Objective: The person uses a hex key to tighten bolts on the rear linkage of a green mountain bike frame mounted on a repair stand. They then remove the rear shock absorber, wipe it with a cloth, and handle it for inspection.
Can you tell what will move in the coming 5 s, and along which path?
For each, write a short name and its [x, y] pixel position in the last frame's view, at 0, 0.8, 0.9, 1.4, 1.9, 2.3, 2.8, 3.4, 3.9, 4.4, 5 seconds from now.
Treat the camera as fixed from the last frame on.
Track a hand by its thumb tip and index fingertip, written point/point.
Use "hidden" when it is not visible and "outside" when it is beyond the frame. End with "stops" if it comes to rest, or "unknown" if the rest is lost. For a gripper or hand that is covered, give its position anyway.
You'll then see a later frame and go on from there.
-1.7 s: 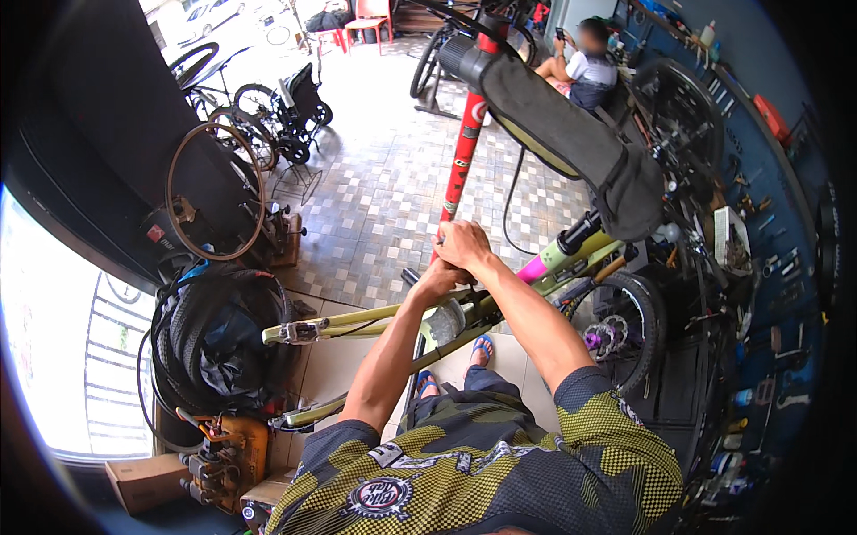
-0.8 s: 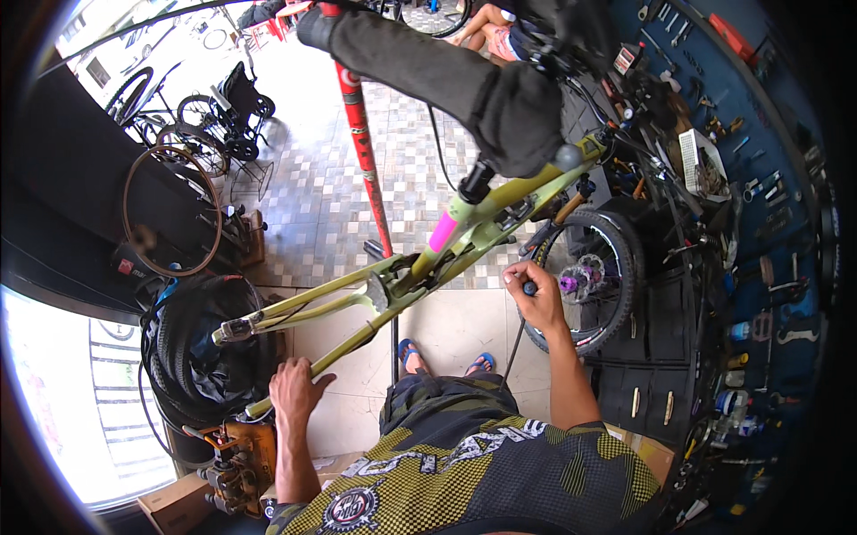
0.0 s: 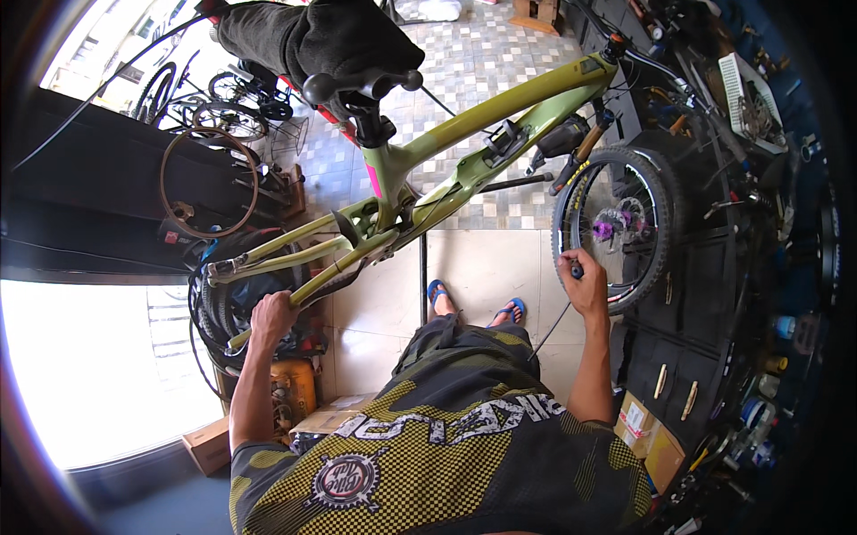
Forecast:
blue-handled hex key: [576, 270] [557, 262] [556, 263] [555, 265] [550, 263] [547, 260] [550, 263] [545, 262] [554, 272] [489, 243] [435, 243]
left hand: [295, 306]/[290, 304] [296, 295]/[290, 294] [298, 292]/[290, 291] [301, 283]/[294, 284] [300, 294]/[292, 291] [299, 302]/[292, 300] [302, 305]/[295, 303] [299, 292]/[294, 294] [303, 299]/[298, 297] [309, 309]/[304, 308] [312, 315]/[305, 314]
right hand: [561, 258]/[565, 258] [543, 254]/[547, 254] [541, 255]/[546, 254] [541, 257]/[546, 257] [535, 257]/[541, 256] [532, 255]/[538, 253] [535, 258]/[542, 256] [531, 258]/[537, 257] [549, 281]/[550, 262] [476, 249]/[483, 252] [422, 244]/[431, 247]

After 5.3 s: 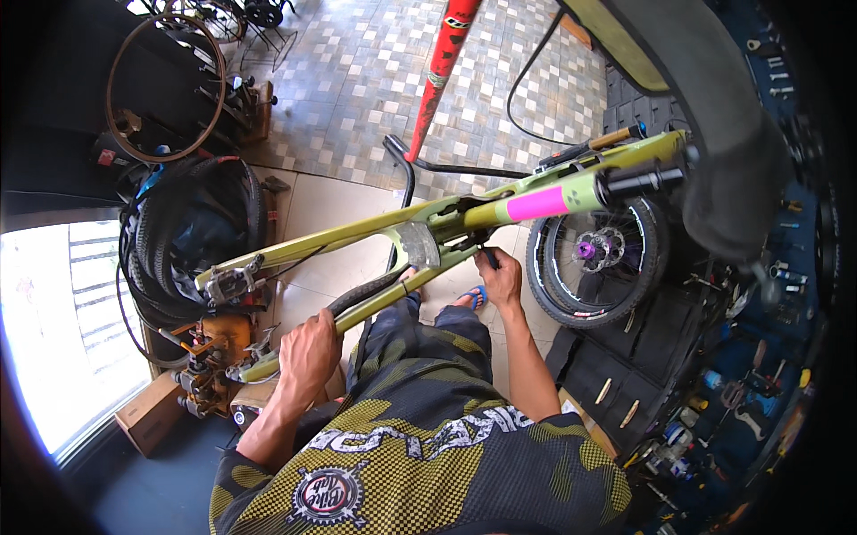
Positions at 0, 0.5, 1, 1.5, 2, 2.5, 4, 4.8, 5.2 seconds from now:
green mountain bike frame: [471, 218] [469, 209] [472, 210] [477, 218] [481, 220] [469, 207] [518, 219] stops
blue-handled hex key: [490, 258] [493, 269] [495, 279] [506, 283] [510, 304] [562, 344] [668, 396] [687, 362] hidden
left hand: [332, 331]/[322, 330] [336, 349]/[331, 343] [336, 350]/[332, 344] [337, 342]/[327, 337] [366, 324]/[332, 324] [402, 311]/[380, 286] [676, 366]/[677, 361] [644, 349]/[645, 342] [558, 248]/[551, 244]
right hand: [478, 253]/[477, 260] [494, 276]/[485, 281] [507, 269]/[496, 278] [512, 282]/[500, 292] [505, 304]/[509, 311] [558, 342]/[558, 346] [666, 396]/[669, 396] [685, 366]/[688, 362] [666, 320]/[667, 314]

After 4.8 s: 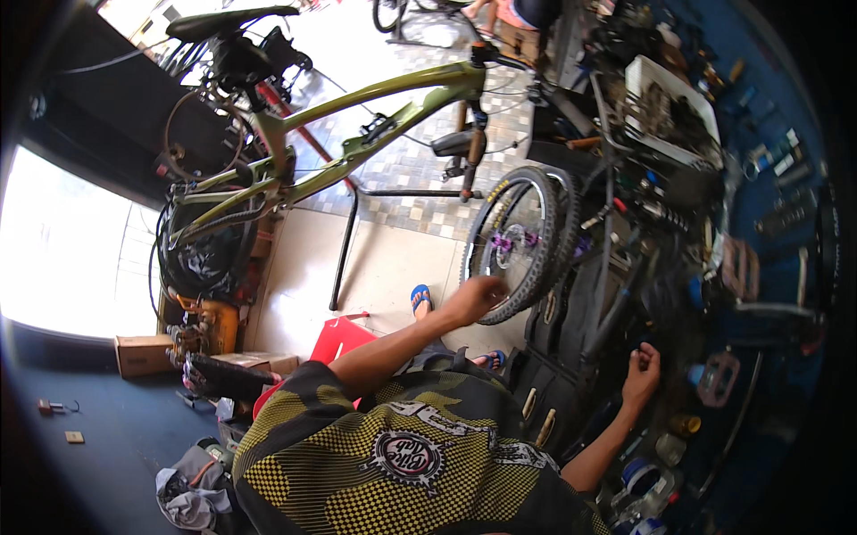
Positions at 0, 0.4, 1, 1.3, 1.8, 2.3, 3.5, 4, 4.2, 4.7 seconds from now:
left hand: [501, 300]/[505, 290] [362, 187]/[362, 188] [361, 168]/[364, 167] [363, 174]/[364, 170] stops
right hand: [634, 353]/[641, 347] [470, 226]/[469, 218] [420, 176]/[421, 171] [388, 145]/[387, 142] [356, 151]/[355, 148] [361, 149]/[360, 148] [364, 150]/[364, 150] stops

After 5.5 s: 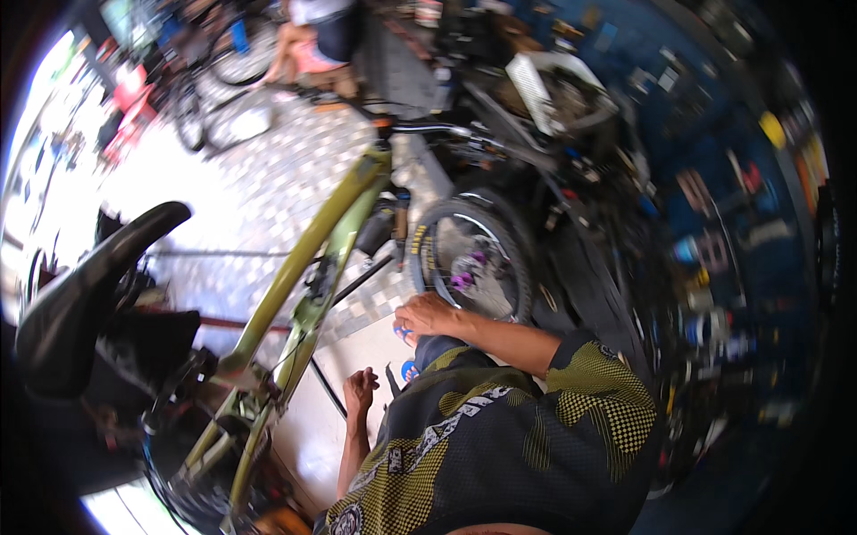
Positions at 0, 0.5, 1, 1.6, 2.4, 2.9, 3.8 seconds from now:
rear coil shock absorber: hidden [600, 180] [600, 180] [586, 179] [574, 176] [615, 178] [596, 213]
dark grey cloth: hidden hidden [637, 221] [650, 252] [647, 278] [642, 280] [612, 248]
left hand: [370, 365]/[376, 378] [423, 351]/[415, 343] [605, 238]/[602, 214] [594, 190]/[597, 170] [591, 188]/[596, 168] [612, 190]/[610, 171] [591, 211]/[587, 188]
right hand: [398, 324]/[406, 319] [522, 354]/[527, 337] [626, 251]/[645, 233] [655, 234]/[650, 235] [649, 272]/[641, 276] [646, 271]/[637, 272] [590, 275]/[618, 239]

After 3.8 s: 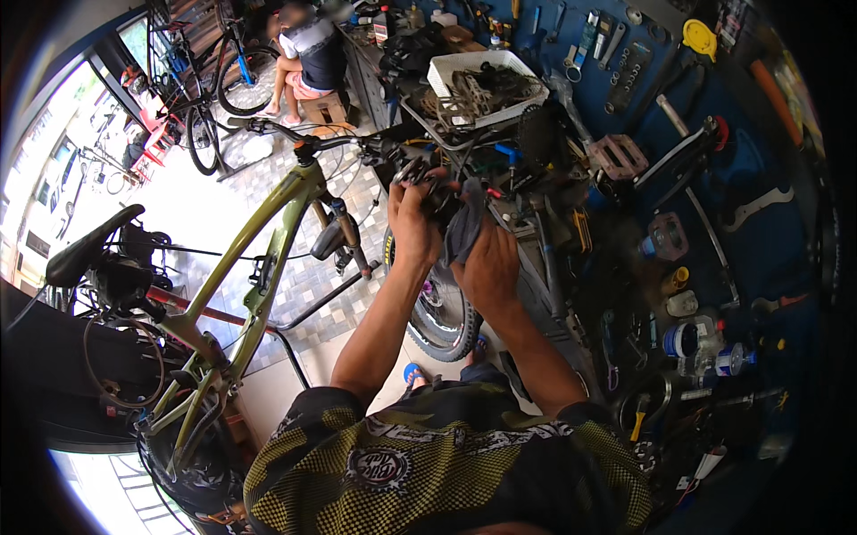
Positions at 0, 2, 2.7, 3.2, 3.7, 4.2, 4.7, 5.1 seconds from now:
rear coil shock absorber: [426, 187] [384, 338] [340, 246] [294, 259] [317, 261] [317, 265] [321, 268] [309, 271]
dark grey cloth: [465, 225] [425, 280] [403, 310] [430, 288] [402, 314] [397, 302] [389, 333] [421, 321]
left hand: [418, 187]/[426, 166] [385, 324]/[423, 293] [374, 255]/[350, 240] [318, 252]/[298, 248] [317, 247]/[317, 244] [314, 247]/[318, 246] [328, 255]/[333, 255] [339, 266]/[319, 260]
right hand: [454, 259]/[478, 215] [413, 264]/[407, 239] [403, 299]/[401, 275] [429, 277]/[402, 276] [408, 294]/[398, 279] [387, 303]/[390, 284] [366, 321]/[370, 300] [419, 327]/[419, 303]

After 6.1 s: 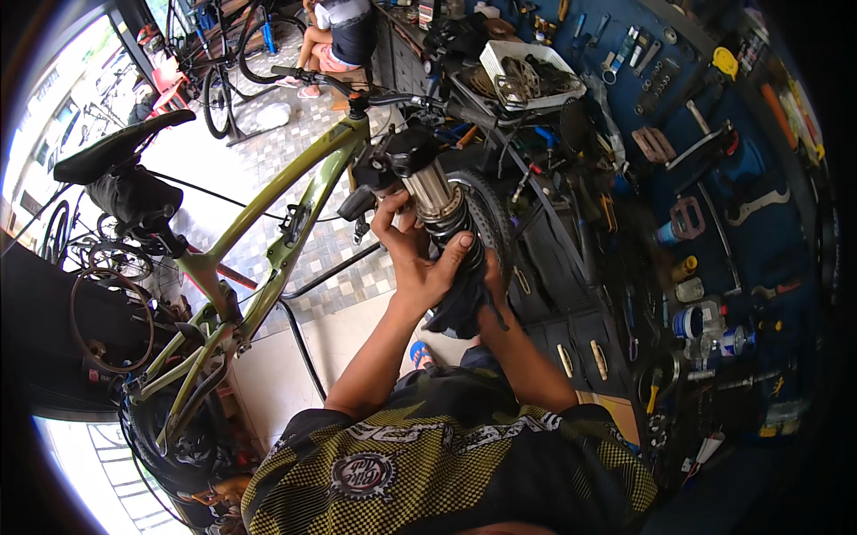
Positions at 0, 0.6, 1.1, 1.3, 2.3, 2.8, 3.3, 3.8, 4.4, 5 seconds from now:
rear coil shock absorber: [439, 207] [422, 197] [389, 241] [400, 271] [445, 284] [497, 268] [568, 272] [555, 276] [582, 247] [604, 240]
dark grey cloth: [462, 301] [447, 303] [465, 287] [447, 300] [547, 260] [571, 183] stops
left hand: [467, 234]/[395, 189] [446, 213]/[385, 181] [414, 266]/[361, 234] [402, 280]/[387, 244] [453, 283]/[467, 291] [514, 273]/[514, 272] [579, 276]/[573, 277] [566, 276]/[562, 277] [594, 249]/[589, 246] [620, 246]/[612, 234]
right hand: [475, 241]/[446, 230] [464, 257]/[438, 252] [446, 277]/[443, 271] [407, 271]/[408, 259] [546, 210]/[544, 213] [647, 227]/[651, 218] [657, 296]/[656, 292] [610, 292]/[613, 286] [624, 299]/[621, 296] [618, 300]/[619, 291]

